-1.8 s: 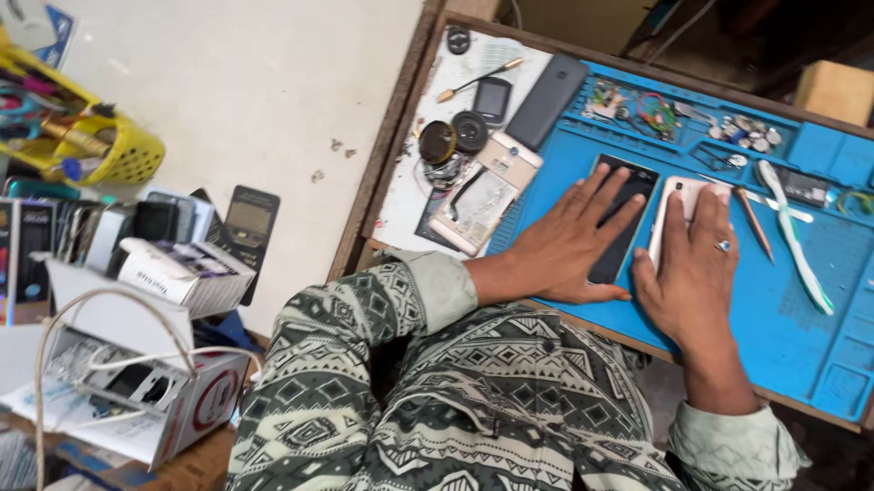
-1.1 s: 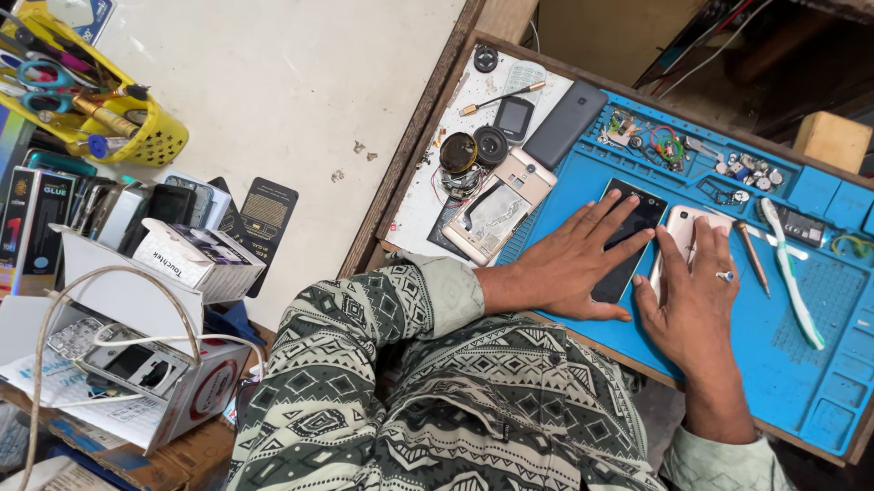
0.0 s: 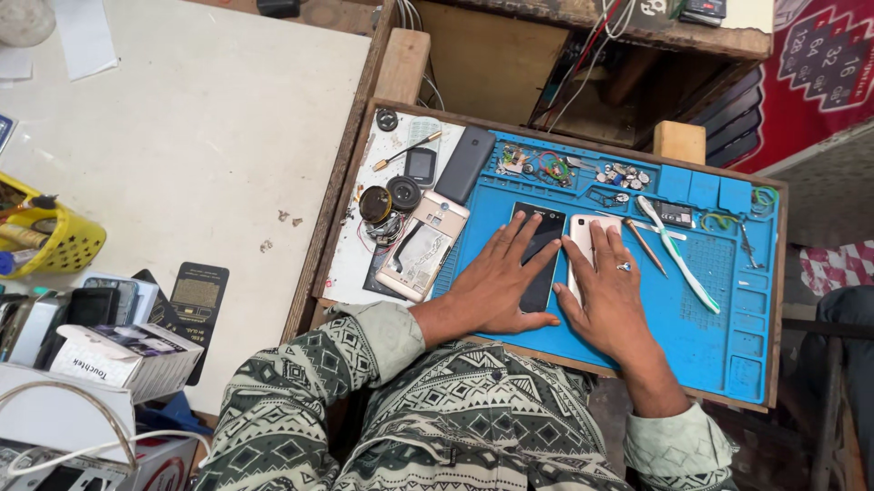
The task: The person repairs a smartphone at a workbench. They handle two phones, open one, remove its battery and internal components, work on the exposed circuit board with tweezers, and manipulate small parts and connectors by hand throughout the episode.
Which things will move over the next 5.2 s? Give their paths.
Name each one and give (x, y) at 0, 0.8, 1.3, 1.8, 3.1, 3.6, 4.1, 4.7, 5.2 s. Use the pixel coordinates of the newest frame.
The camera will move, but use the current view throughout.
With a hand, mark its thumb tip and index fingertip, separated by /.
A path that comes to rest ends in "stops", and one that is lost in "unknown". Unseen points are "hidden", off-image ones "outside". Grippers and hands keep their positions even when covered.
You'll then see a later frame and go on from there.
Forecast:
black smartphone with open back: (531, 259) (531, 259) (531, 259) (531, 259) (512, 252) (518, 247) (534, 244) (533, 246) (537, 252)
rose-gold smartphone with white front: (595, 262) (595, 262) (595, 262) (595, 262) (609, 279) (638, 288) (618, 297) (645, 299) (664, 305)
copper-colored precision screwdriver: (646, 247) (646, 247) (646, 247) (646, 247) (646, 247) (646, 247) (646, 247) (646, 247) (630, 233)
left hand: (555, 323)/(553, 238) (561, 321)/(558, 238) (556, 314)/(554, 229) (551, 317)/(549, 233) (482, 233)/(517, 205) (499, 237)/(505, 210) (513, 278)/(519, 209) (514, 282)/(516, 222) (526, 290)/(534, 243)
right hand: (558, 287)/(567, 238) (565, 287)/(572, 239) (556, 278)/(567, 230) (555, 282)/(563, 232) (590, 310)/(595, 239) (609, 297)/(674, 216) (614, 312)/(607, 263) (637, 333)/(644, 275) (626, 241)/(636, 227)

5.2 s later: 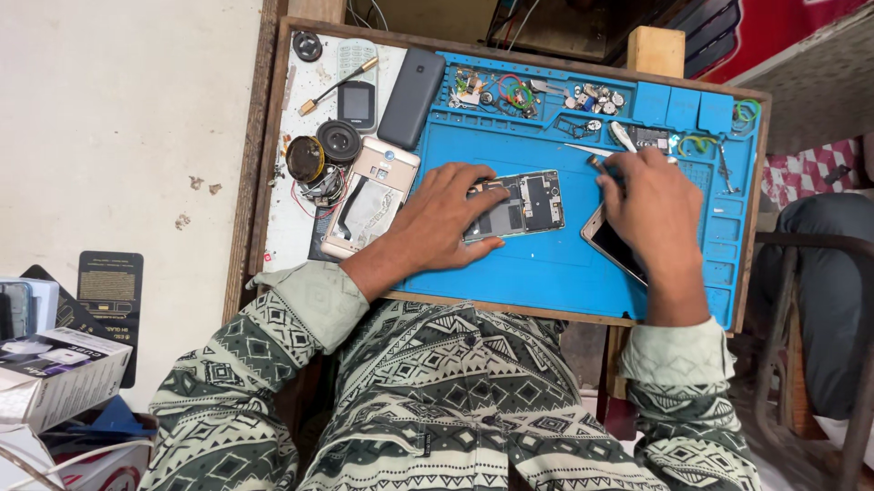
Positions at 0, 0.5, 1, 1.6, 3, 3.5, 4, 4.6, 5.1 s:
black smartphone with open back: (508, 206) (515, 241) (511, 229) (510, 230) (508, 213) stops
copper-colored precision screwdriver: (610, 177) (611, 175) (574, 188) (569, 192) (560, 190) (561, 190) (559, 203) (563, 202) (571, 199)
left hand: (497, 245)/(503, 193) (493, 277)/(516, 249) (496, 266)/(515, 234) (499, 266)/(518, 234) (494, 202)/(495, 137) (528, 214)/(535, 163) (539, 226)/(532, 182) (538, 212)/(536, 175) (536, 215)/(532, 178)
right hand: (600, 182)/(609, 165) (614, 175)/(641, 162) (561, 191)/(601, 177) (554, 199)/(590, 184) (540, 178)/(564, 149) (542, 180)/(563, 149) (536, 185)/(571, 153) (531, 191)/(556, 156) (533, 191)/(552, 158)

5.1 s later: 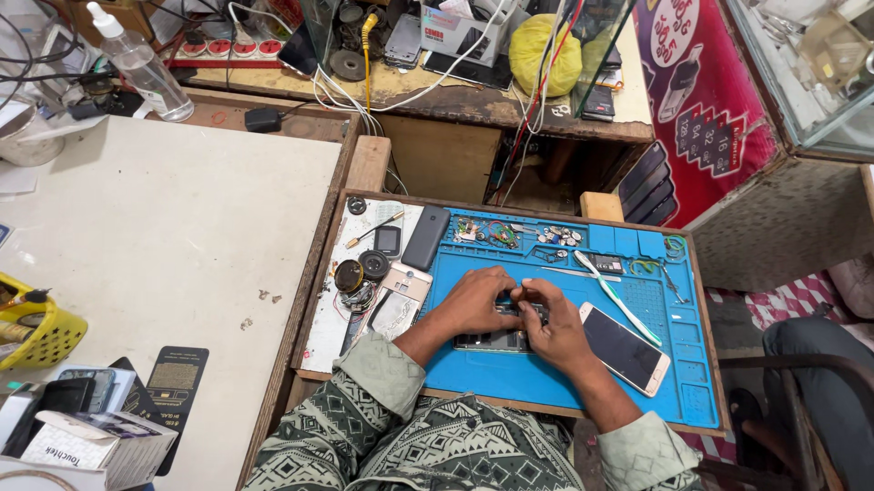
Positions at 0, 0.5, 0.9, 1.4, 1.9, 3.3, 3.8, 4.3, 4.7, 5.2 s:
copper-colored precision screwdriver: (527, 296) (536, 298) (533, 298) (555, 299) (592, 283) (570, 295) stops
left hand: (521, 326)/(516, 297) (523, 328)/(514, 301) (517, 333)/(513, 304) (518, 336)/(520, 311) (510, 361)/(527, 300) (519, 329)/(514, 290) (525, 368)/(524, 304) stops
right hand: (515, 304)/(524, 277) (517, 298)/(534, 273) (524, 304)/(540, 275) (539, 306)/(565, 283) (579, 286)/(618, 274) (561, 299)/(586, 281) (559, 298)/(584, 279) (561, 298)/(590, 283) (561, 298)/(592, 284) (554, 298)/(581, 283)

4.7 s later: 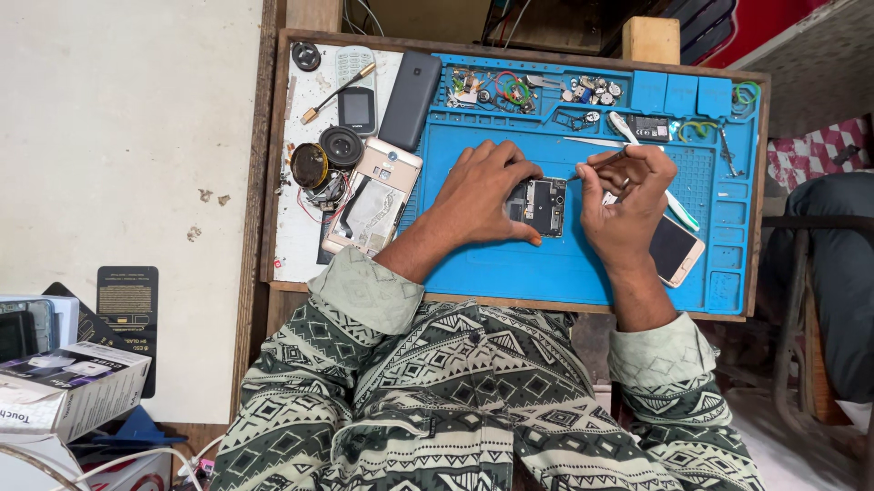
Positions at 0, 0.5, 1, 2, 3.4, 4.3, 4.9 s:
copper-colored precision screwdriver: (605, 162) (600, 168) (592, 157) (575, 152) (582, 153) (583, 156) (593, 159)
left hand: (534, 248)/(537, 175) (533, 249)/(536, 176) (533, 240)/(536, 170) (531, 236)/(531, 162) (534, 227)/(529, 166) stops
right hand: (583, 166)/(628, 148) (575, 166)/(614, 148) (571, 161)/(606, 138) (554, 161)/(591, 129) (564, 156)/(590, 128) (568, 159)/(593, 134) (583, 164)/(616, 140)

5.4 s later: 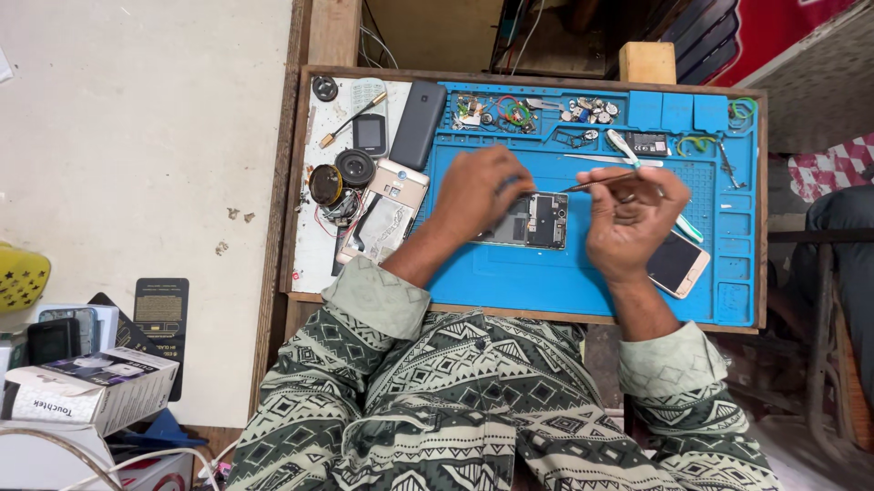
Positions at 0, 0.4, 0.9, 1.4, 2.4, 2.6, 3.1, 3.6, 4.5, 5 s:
copper-colored precision screwdriver: (602, 181) (598, 181) (573, 199) (607, 196) (593, 230) (592, 232) (593, 234) (586, 232) (589, 226) (582, 227)
left hand: (532, 188)/(526, 182) (504, 166)/(506, 159) (524, 206)/(534, 176) (535, 267)/(542, 194) (515, 264)/(542, 191) (513, 259)/(540, 192) (519, 249)/(543, 183) (522, 244)/(545, 179) stops
right hand: (591, 185)/(635, 170) (587, 186)/(627, 167) (564, 206)/(594, 183) (600, 198)/(636, 179) (584, 236)/(615, 213) (580, 240)/(611, 220) (573, 234)/(602, 216) (572, 230)/(600, 215) (567, 224)/(599, 201) (564, 230)/(585, 213)

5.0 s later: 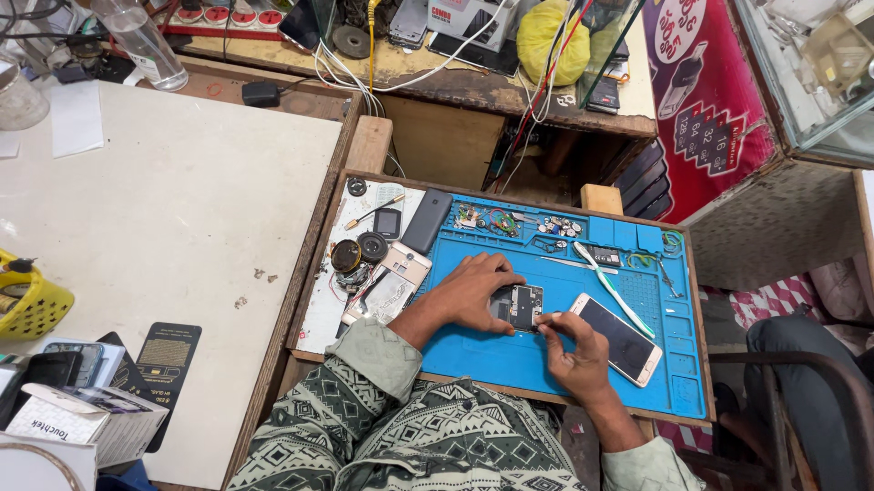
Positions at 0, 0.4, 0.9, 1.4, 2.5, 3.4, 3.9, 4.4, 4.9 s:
left hand: (506, 338)/(521, 280) (505, 338)/(519, 281) (507, 338)/(521, 280) (506, 338)/(520, 281) (511, 343)/(518, 284) (530, 339)/(535, 301) (533, 342)/(530, 318) (533, 345)/(529, 318) (536, 344)/(537, 329)
right hand: (539, 326)/(557, 310) (538, 323)/(565, 306) (542, 327)/(566, 307) (544, 326)/(569, 308) (546, 329)/(567, 310) (549, 327)/(568, 310) (540, 333)/(568, 313) (546, 331)/(568, 308) (551, 327)/(581, 310)

